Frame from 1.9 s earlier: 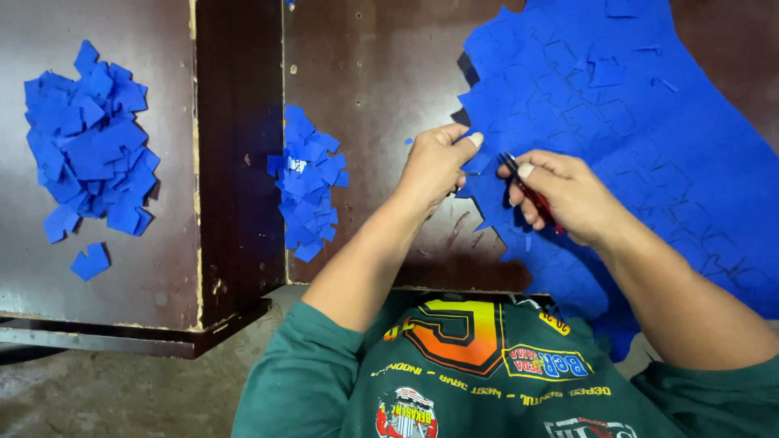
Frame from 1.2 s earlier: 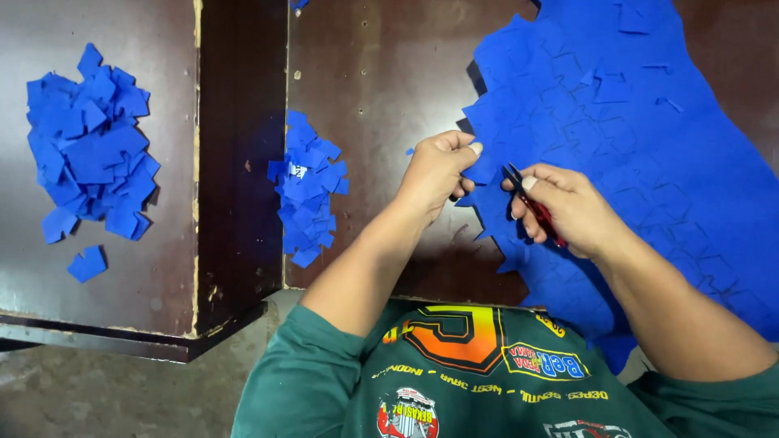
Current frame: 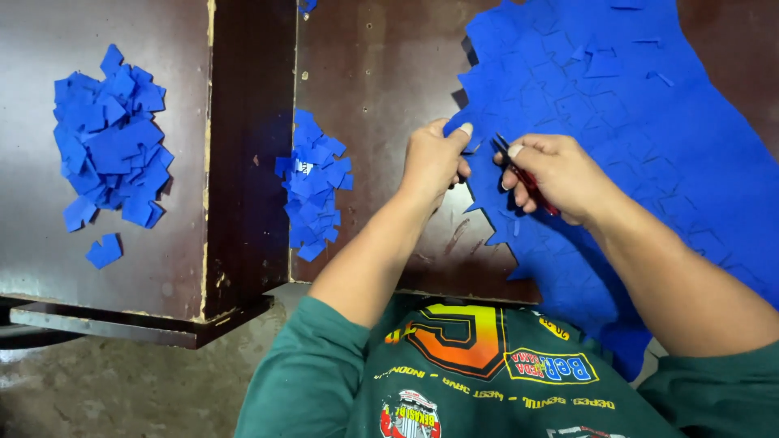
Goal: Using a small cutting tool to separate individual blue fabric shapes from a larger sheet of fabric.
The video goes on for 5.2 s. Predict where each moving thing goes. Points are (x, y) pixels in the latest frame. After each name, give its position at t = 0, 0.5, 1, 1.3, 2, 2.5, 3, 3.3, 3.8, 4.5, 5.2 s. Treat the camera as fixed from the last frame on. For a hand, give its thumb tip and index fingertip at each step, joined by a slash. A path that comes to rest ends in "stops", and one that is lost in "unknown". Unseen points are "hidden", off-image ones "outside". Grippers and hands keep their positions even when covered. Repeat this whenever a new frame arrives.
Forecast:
large blue fabric sheet: (615, 152) (611, 150) (605, 149) (603, 149) (596, 150) (626, 144) (630, 149) (645, 125) (555, 91) (554, 106) (543, 121)
red-handled thread snips: (523, 176) (518, 179) (513, 179) (509, 177) (505, 185) (547, 148) (557, 140) (558, 131) (590, 107) (621, 169) (632, 156)
left hand: (469, 130)/(473, 136) (467, 131)/(471, 138) (465, 126)/(470, 134) (464, 136)/(467, 144) (460, 137)/(463, 136) (484, 115)/(484, 113) (460, 99)/(483, 58) (477, 134)/(495, 105) (476, 182)/(477, 154) (549, 203)/(566, 174) (399, 214)/(383, 168)
right hand: (511, 153)/(499, 163) (502, 156)/(494, 169) (498, 155)/(490, 170) (495, 156)/(487, 170) (491, 163)/(483, 176) (544, 122)/(530, 124) (548, 152)/(575, 132) (553, 149)/(570, 116) (578, 119)/(597, 89) (627, 174)/(627, 144) (635, 165)/(633, 135)

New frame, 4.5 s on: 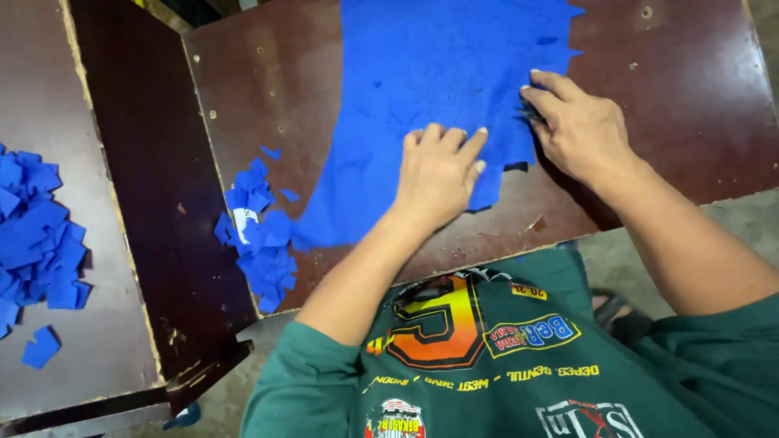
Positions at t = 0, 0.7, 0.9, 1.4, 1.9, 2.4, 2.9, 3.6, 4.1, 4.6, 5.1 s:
large blue fabric sheet: (450, 73) (450, 91) (462, 83) (455, 63) (463, 64) (460, 65) (452, 66) (453, 63) (448, 70) (442, 71) (446, 59)
red-handled thread snips: (529, 112) (535, 98) (547, 85) (548, 89) (613, 143) (597, 94) (607, 85) (579, 89) (589, 93) (624, 80) (595, 131)
small pile of blue fabric scraps: (259, 237) (259, 237) (235, 218) (252, 217) stops
left hand: (477, 163)/(481, 131) (344, 216)/(315, 178) (309, 195)/(282, 165) (499, 199)/(494, 134) (530, 159)/(517, 141) (523, 151)/(523, 115) (516, 152)/(517, 124) (539, 130)/(531, 86) (530, 97)/(564, 64) (542, 96)/(559, 82) (560, 90)/(555, 83)
right hand: (536, 116)/(526, 89) (540, 105)/(529, 79) (553, 95)/(541, 67) (550, 91)/(544, 68) (614, 108)/(604, 90) (573, 104)/(599, 73) (587, 97)/(610, 74) (564, 101)/(580, 58) (572, 104)/(575, 68) (609, 83)/(605, 57) (603, 126)/(587, 137)

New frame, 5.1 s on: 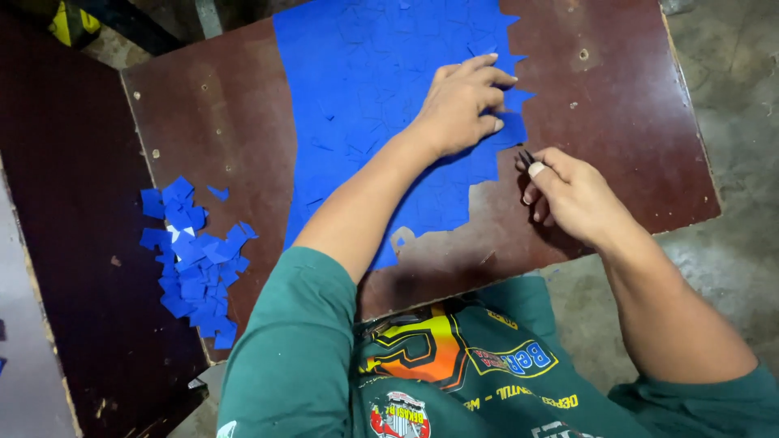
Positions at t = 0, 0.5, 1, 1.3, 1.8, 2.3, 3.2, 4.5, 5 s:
red-handled thread snips: (531, 170) (530, 198) (513, 181) (512, 177) (510, 172) (506, 166) (504, 162) (500, 149) (500, 147)
left hand: (500, 127)/(495, 121) (509, 125)/(503, 123) (510, 124)/(499, 124) (512, 123)/(498, 124) (514, 121)/(499, 121) (512, 121)/(500, 124) (509, 107)/(504, 110) (515, 110)/(508, 109) (517, 110)/(510, 110)
right hand: (537, 167)/(524, 176) (524, 176)/(506, 179) (510, 172)/(507, 192) (512, 171)/(507, 189) (510, 170)/(507, 185) (509, 167)/(508, 188) (505, 165)/(504, 187) (501, 154)/(516, 173) (502, 151)/(512, 173)

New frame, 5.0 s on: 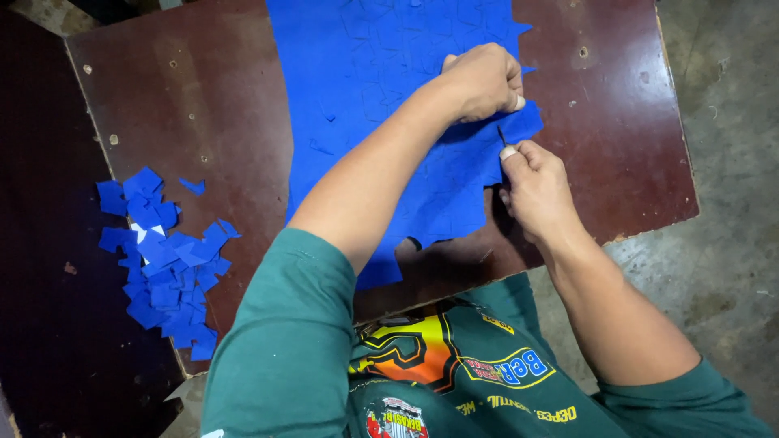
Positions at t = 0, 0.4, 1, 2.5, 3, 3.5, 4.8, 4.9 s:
large blue fabric sheet: (389, 95) (391, 94) (393, 95) (412, 99) (455, 106) (456, 102) (472, 138) (467, 141)
red-handled thread snips: (505, 145) (504, 141) (504, 137) (519, 96) (539, 98) (522, 111) (432, 197) (428, 199)
small pile of blue fabric scraps: (166, 262) (166, 262) (166, 262) (166, 262) (166, 262) (130, 266) (157, 261) (157, 261)
left hand: (518, 106)/(512, 106) (519, 106)/(513, 104) (523, 104)/(514, 106) (467, 190)/(470, 166) (325, 188)/(290, 156) (201, 223)/(185, 186) (313, 142)/(335, 156) (339, 166)/(331, 182)
right hand: (506, 148)/(517, 172) (505, 145)/(512, 168) (505, 140)/(512, 163) (534, 83)/(526, 81) (542, 98)/(537, 94) (530, 116)/(525, 98) (452, 201)/(447, 171) (444, 203)/(444, 172)

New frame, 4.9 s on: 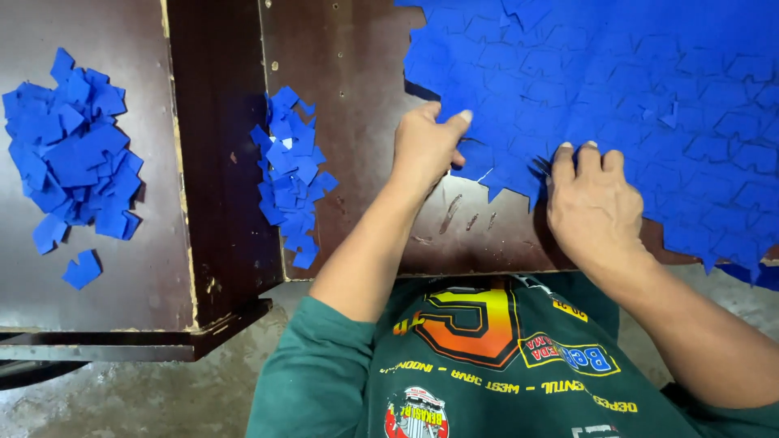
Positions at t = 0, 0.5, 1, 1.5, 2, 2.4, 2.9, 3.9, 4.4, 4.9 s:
large blue fabric sheet: (609, 109) (589, 114) (586, 116) (577, 121) (573, 129) (572, 133) (574, 131) (575, 127) (569, 126) (560, 128)
red-handled thread snips: (543, 168) (546, 161) (543, 168) (531, 171) (497, 186) (492, 196) (508, 184) (497, 177) (494, 180) (485, 179)
blue fabric pentagon piece: hidden hidden (463, 171) (461, 168) (461, 172) (450, 180) (446, 172) (434, 165) (428, 164) (428, 172)
left hand: (468, 115)/(456, 130) (442, 129)/(433, 135) (460, 178)/(448, 159) (449, 165)/(452, 167) (450, 161)/(454, 156) (447, 171)/(449, 166) (442, 169)/(440, 165) (435, 171)/(441, 154) (429, 156)/(438, 156) (427, 164)/(434, 158)
right hand: (560, 174)/(569, 143) (558, 164)/(570, 142) (556, 171)/(562, 144) (545, 175)/(545, 145) (506, 186)/(483, 170) (495, 192)/(476, 191) (498, 162)/(478, 159) (471, 160)/(473, 183) (465, 163)/(472, 189) (459, 162)/(456, 181)

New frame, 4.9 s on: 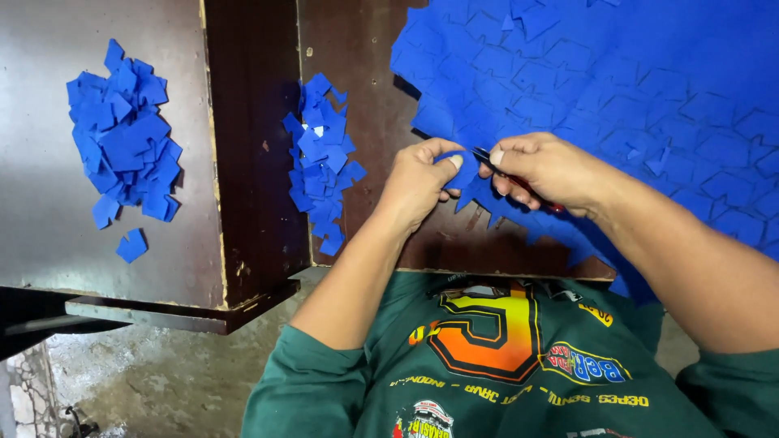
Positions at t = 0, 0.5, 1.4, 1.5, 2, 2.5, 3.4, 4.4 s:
large blue fabric sheet: (609, 128) (607, 128) (605, 122) (604, 123) (602, 127) (636, 144) (640, 129) (642, 98)
red-handled thread snips: (519, 179) (520, 179) (503, 173) (503, 174) (497, 174) (547, 160) (608, 95) (549, 135)
blue fabric pentagon piece: (459, 168) (455, 171) (456, 179) (456, 180) (452, 181) (501, 134) (492, 99) (519, 94)
left hand: (457, 160)/(466, 153) (457, 162)/(464, 150) (461, 175)/(468, 160) (462, 176)/(469, 163) (460, 178)/(469, 162) (498, 125)/(496, 116) (486, 91)/(483, 86) (511, 102)/(512, 96)
right hand: (491, 159)/(487, 179) (491, 161)/(495, 186) (486, 168)/(496, 189) (486, 169)/(497, 188) (485, 172)/(495, 190) (516, 150)/(521, 145) (615, 105)/(615, 69) (565, 127)/(549, 118)

